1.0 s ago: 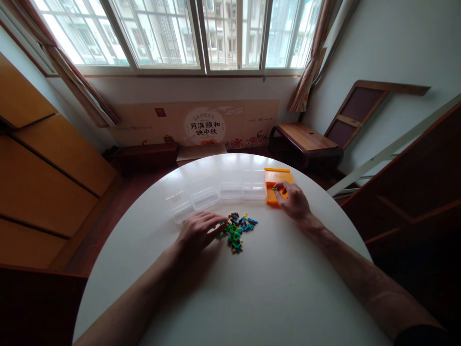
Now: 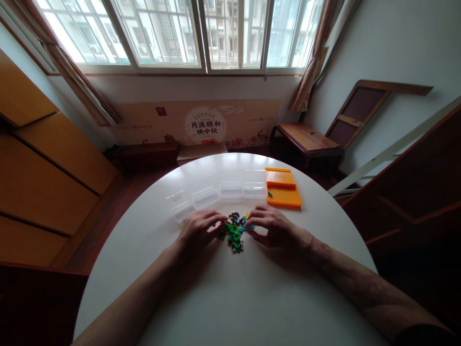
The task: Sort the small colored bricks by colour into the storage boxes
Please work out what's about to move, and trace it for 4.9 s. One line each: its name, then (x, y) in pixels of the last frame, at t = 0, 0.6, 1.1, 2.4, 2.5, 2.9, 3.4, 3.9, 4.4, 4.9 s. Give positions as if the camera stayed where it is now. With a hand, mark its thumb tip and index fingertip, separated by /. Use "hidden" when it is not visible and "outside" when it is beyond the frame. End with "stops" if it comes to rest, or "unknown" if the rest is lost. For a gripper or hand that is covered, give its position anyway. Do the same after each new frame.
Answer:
left hand: (225, 224)/(227, 222) (230, 234)/(234, 230) (231, 230)/(232, 227) stops
right hand: (251, 232)/(247, 232) (250, 232)/(247, 233) (250, 232)/(244, 231) (274, 192)/(272, 189) (275, 193)/(272, 190) (277, 195)/(273, 194) (281, 192)/(277, 191) (280, 193)/(277, 191) (284, 191)/(280, 189) (285, 191)/(283, 189)

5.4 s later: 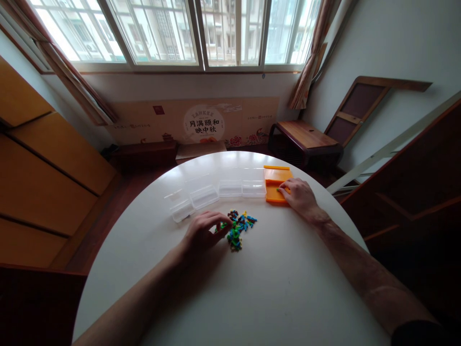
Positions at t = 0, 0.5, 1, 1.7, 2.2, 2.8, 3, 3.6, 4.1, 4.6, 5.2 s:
right hand: (281, 189)/(281, 191) (280, 189)/(282, 191) (281, 188)/(283, 191) (284, 187)/(285, 189) (283, 188)/(283, 191) (278, 189)/(277, 188) (279, 189)/(277, 190) (277, 191)/(274, 191) (277, 192)/(274, 191) (276, 194)/(270, 195) (241, 227)/(239, 220)

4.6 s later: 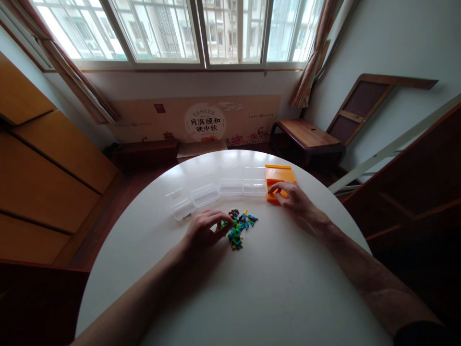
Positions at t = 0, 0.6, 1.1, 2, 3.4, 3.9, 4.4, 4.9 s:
small green brick: hidden (239, 222) (256, 198) hidden hidden hidden hidden hidden
small green brick: hidden hidden hidden hidden hidden (239, 225) (260, 195) (276, 188)
left hand: (232, 226)/(232, 227) (233, 224)/(233, 224) (231, 224)/(232, 225) (219, 224)/(221, 222) (233, 240)/(230, 235) (237, 244)/(238, 243) (234, 238)/(233, 239) (232, 239)/(234, 240)
right hand: (277, 193)/(271, 193) (242, 225)/(240, 219) (258, 200)/(258, 200) (260, 205)/(257, 206) (243, 236)/(239, 234) (244, 231)/(240, 232) (264, 195)/(263, 197) (279, 188)/(277, 188)

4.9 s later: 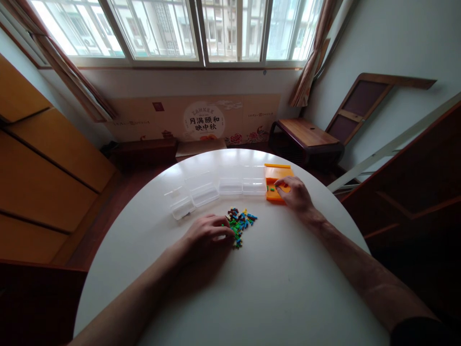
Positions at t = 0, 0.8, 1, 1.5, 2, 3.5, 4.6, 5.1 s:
small green brick: hidden hidden hidden (239, 225) (247, 211) hidden hidden hidden
left hand: (231, 238)/(234, 238) (228, 226)/(229, 228) (230, 226)/(230, 225) (235, 228)/(234, 228) (232, 226)/(231, 225) (212, 228)/(216, 227) (226, 222)/(227, 223) (235, 229)/(235, 228)
right hand: (278, 187)/(277, 187) (263, 200)/(259, 201) (251, 218)/(247, 217) (242, 230)/(239, 224) (251, 213)/(250, 214) (270, 192)/(269, 196) (247, 225)/(246, 222) (244, 229)/(242, 226)

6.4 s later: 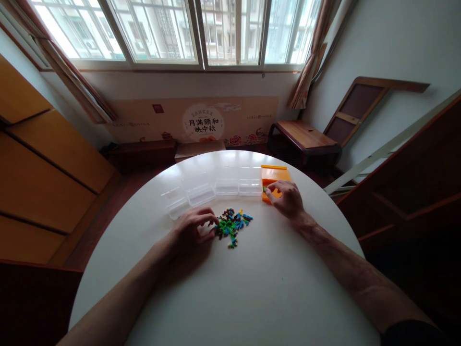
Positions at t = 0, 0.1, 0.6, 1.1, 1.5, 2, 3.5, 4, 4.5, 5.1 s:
left hand: (214, 230)/(218, 228) (215, 230)/(219, 228) (213, 230)/(217, 229) (211, 231)/(216, 232) (216, 226)/(217, 229) (213, 229)/(218, 230) (214, 226)/(215, 226) (212, 226)/(214, 228) (215, 223)/(216, 225) (226, 225)/(224, 224)
right hand: (268, 189)/(269, 192) (267, 191)/(267, 193) (263, 193)/(263, 197) (261, 194)/(262, 198) (262, 193)/(263, 198) (262, 193)/(263, 198) (261, 193)/(262, 199) (261, 193)/(261, 198) (260, 195)/(260, 200) (235, 229)/(232, 224)

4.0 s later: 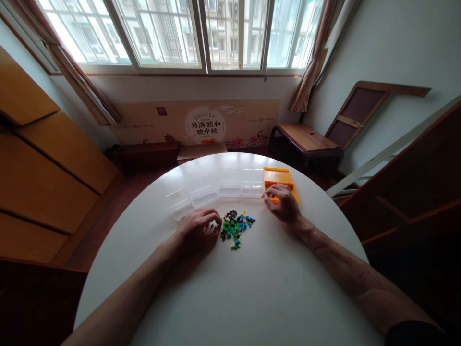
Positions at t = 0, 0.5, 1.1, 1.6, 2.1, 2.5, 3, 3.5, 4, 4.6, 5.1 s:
small green brick: hidden hidden hidden hidden (239, 222) (245, 215) (260, 194) (269, 193) hidden hidden hidden
left hand: (217, 227)/(219, 228) (220, 223)/(221, 226) (231, 225)/(229, 224) (226, 228)/(226, 225) (229, 232)/(229, 229) (229, 231)/(233, 230) (226, 230)/(231, 231) (226, 229)/(230, 230) (226, 233)/(228, 232) (226, 223)/(226, 224) (225, 221)/(224, 222)
right hand: (265, 195)/(265, 199) (264, 196)/(264, 202) (239, 230)/(236, 224) (243, 228)/(238, 223) (242, 226)/(241, 226) (246, 216)/(247, 217) (261, 195)/(260, 195) (272, 188)/(269, 187) (264, 194)/(261, 194) (257, 204)/(253, 203) (244, 224)/(239, 222)

